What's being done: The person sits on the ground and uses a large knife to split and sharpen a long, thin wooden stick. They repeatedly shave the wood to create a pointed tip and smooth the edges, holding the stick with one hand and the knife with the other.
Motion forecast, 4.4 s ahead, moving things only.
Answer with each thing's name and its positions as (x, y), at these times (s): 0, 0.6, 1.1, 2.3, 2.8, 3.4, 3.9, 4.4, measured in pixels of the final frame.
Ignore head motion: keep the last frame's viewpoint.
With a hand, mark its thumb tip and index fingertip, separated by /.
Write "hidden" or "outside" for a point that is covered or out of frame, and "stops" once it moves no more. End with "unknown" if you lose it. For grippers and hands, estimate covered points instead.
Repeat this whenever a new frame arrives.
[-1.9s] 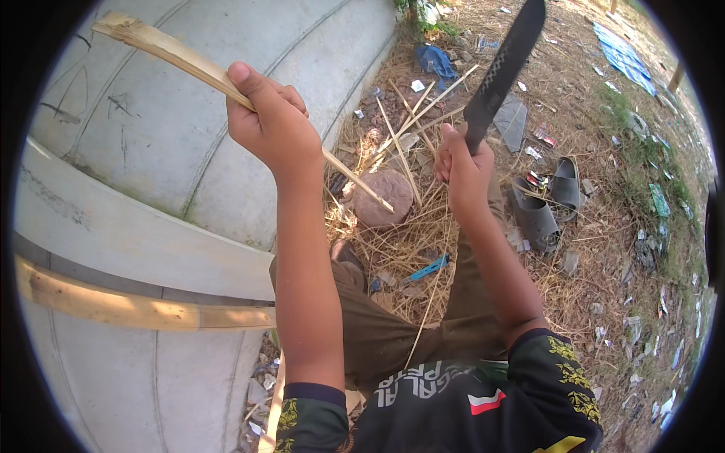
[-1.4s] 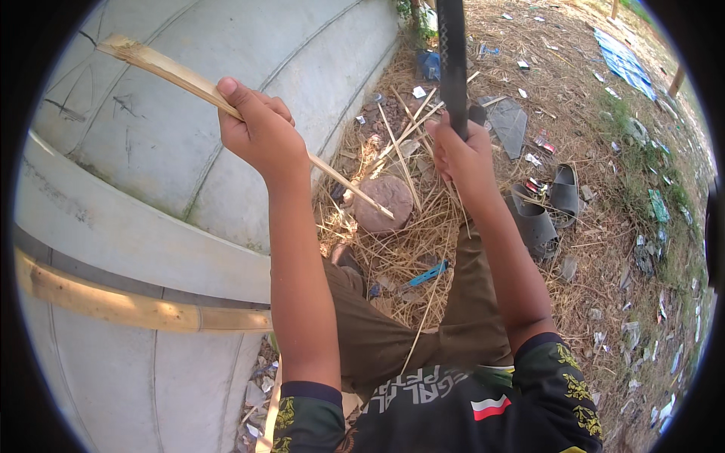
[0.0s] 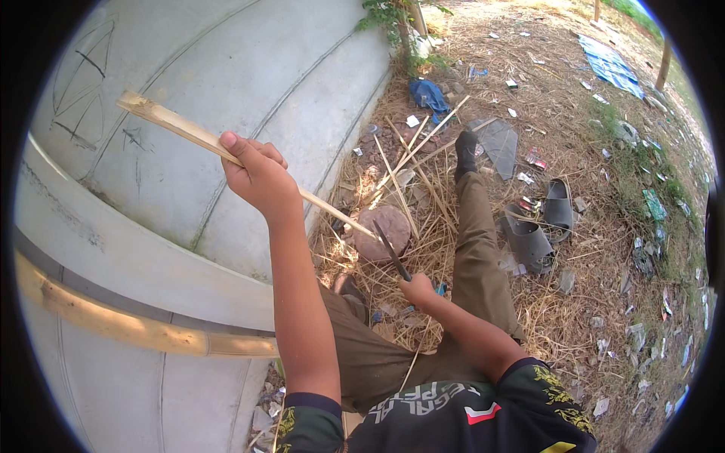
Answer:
long bamboo stick: (266, 176) (260, 170) (273, 164) (256, 178) (267, 158) (263, 158) (281, 150) (258, 196)
large black knife: (393, 254) (389, 253) (397, 263) (426, 117) (397, 231) (382, 249) (472, 181) (389, 108)
left hand: (223, 135)/(254, 159) (224, 127)/(253, 153) (233, 129)/(263, 152) (239, 131)/(247, 169) (253, 98)/(253, 136) (239, 101)/(255, 136) (260, 87)/(262, 128) (167, 168)/(205, 181)
right hand: (399, 279)/(403, 285) (406, 276)/(411, 281) (408, 272)/(413, 280) (418, 174)/(428, 183) (400, 261)/(404, 265) (392, 274)/(397, 277) (410, 214)/(412, 222) (376, 175)/(380, 186)

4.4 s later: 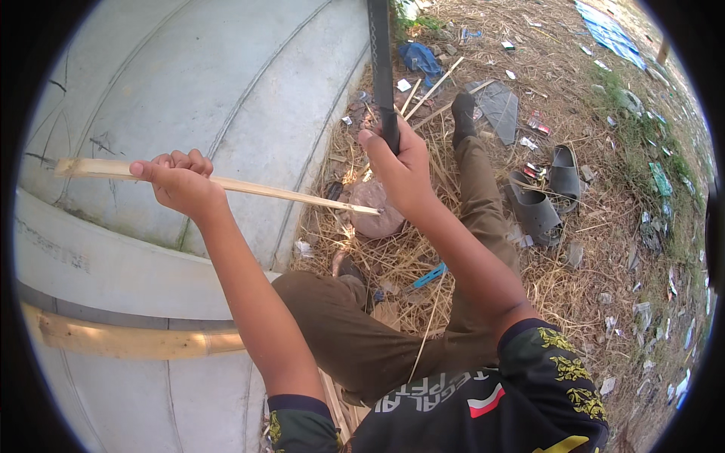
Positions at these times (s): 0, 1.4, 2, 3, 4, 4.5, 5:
long bamboo stick: (232, 185) (244, 177) (250, 184) (247, 188) (195, 223) (346, 153) (382, 209)
large black knife: (382, 68) (386, 232) (363, 219) (325, 215) (358, 240) (351, 180) (375, 208)
left hand: (126, 172)/(171, 177) (130, 169)/(179, 168) (127, 188)/(176, 175) (125, 193)/(173, 177) (77, 234)/(116, 202) (353, 213)/(358, 228) (380, 271)/(360, 232)
right hand: (371, 147)/(376, 158) (390, 251)/(394, 253) (374, 246)/(375, 246) (360, 254)/(362, 254) (366, 262)/(374, 252) (372, 222)/(381, 230) (380, 209)/(382, 220)

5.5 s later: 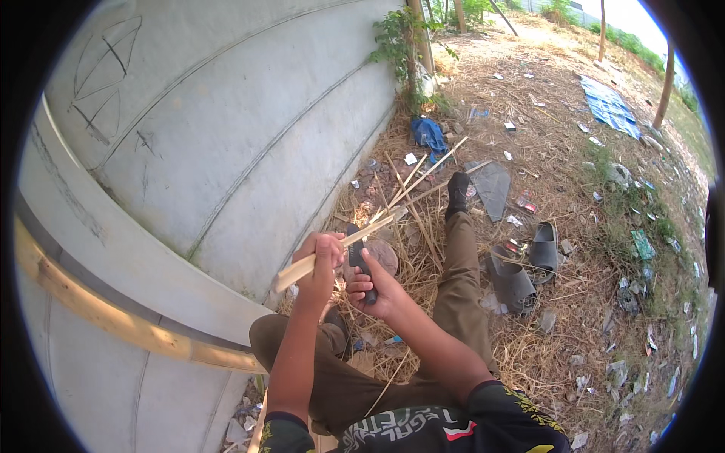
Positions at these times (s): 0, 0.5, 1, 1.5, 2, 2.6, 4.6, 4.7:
long bamboo stick: (351, 239) (265, 215) (288, 173) (278, 172) (292, 172) (272, 181) (282, 179) (284, 178)
large black knife: (358, 255) (403, 279) (363, 258) (370, 257) (371, 239) (373, 252) (326, 219) (326, 218)
left hand: (321, 237)/(333, 253) (226, 134)/(216, 180) (225, 82)/(256, 123) (213, 85)/(245, 117) (241, 71)/(260, 113) (219, 92)/(243, 130) (231, 97)/(242, 126) (235, 99)/(244, 126)
right hand: (363, 255)/(364, 271) (398, 292)/(403, 296) (388, 273)/(389, 280) (383, 266)/(395, 277) (399, 246)/(397, 260) (381, 267)/(388, 271) (345, 268)/(351, 274) (343, 267)/(347, 273)

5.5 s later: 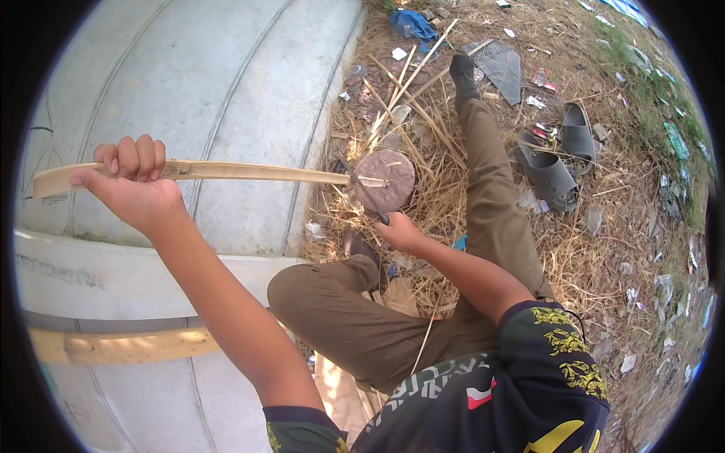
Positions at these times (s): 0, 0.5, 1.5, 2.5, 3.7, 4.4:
long bamboo stick: (210, 170) (204, 175) (187, 208) (186, 215) (198, 206) (201, 228)
large black knife: (368, 196) (402, 213) (499, 60) (471, 1) (404, 110) (357, 157)
left hand: (62, 180)/(115, 171) (66, 194)/(113, 180) (69, 229)/(121, 213) (69, 221)/(136, 199) (76, 222)/(141, 200) (76, 235)/(151, 213)
right hand: (379, 227)/(385, 233) (406, 242)/(410, 246) (506, 112)/(437, 136) (514, 63)/(478, 130) (388, 191)/(384, 196) (387, 193)/(404, 218)

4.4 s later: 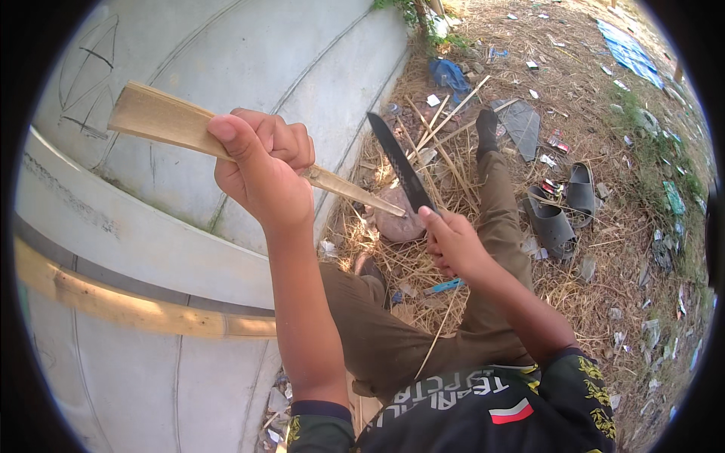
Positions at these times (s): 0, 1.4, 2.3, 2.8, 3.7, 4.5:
long bamboo stick: (315, 176) (316, 176) (290, 189) (281, 183) (324, 182) (306, 189)
large black knife: (406, 176) (398, 233) (388, 201) (361, 179) (386, 195) (353, 202)
left hand: (197, 128)/(257, 154) (205, 135)/(273, 156) (178, 169)/(246, 171) (162, 162)/(219, 171) (192, 148)/(260, 159) (160, 175)/(213, 188)
right hand: (425, 209)/(434, 233) (428, 248)/(429, 268) (425, 220)/(432, 246) (389, 226)/(396, 235) (399, 224)/(402, 250) (377, 236)/(389, 255)

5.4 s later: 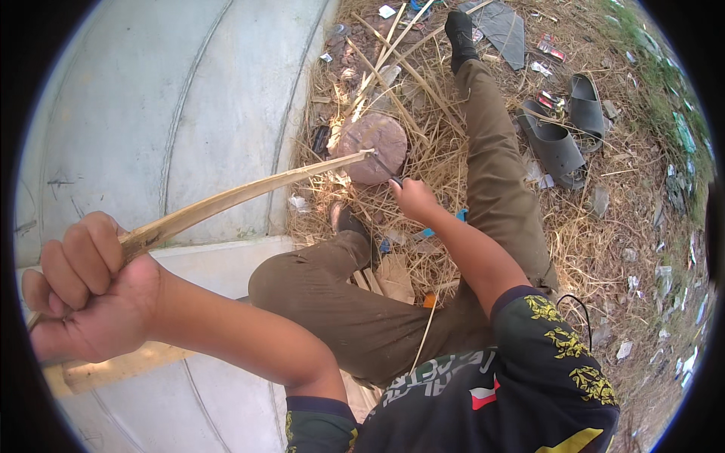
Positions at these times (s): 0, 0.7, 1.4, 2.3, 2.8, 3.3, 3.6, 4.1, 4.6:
long bamboo stick: (187, 216) (167, 235) (176, 238) (133, 290) (148, 392) (147, 364) (129, 362) (133, 358) (127, 314)
large black knife: (386, 169) (386, 167) (382, 160) (361, 17) (444, 20) (394, 44) (329, 234) (331, 218) (325, 225)
right hand: (389, 181)/(405, 193) (392, 176)/(404, 192) (394, 180)/(402, 200) (411, 81)/(411, 119) (526, 133)/(512, 190) (486, 164)/(470, 199) (411, 219)/(412, 237) (382, 255)/(397, 280) (350, 270)/(373, 296)

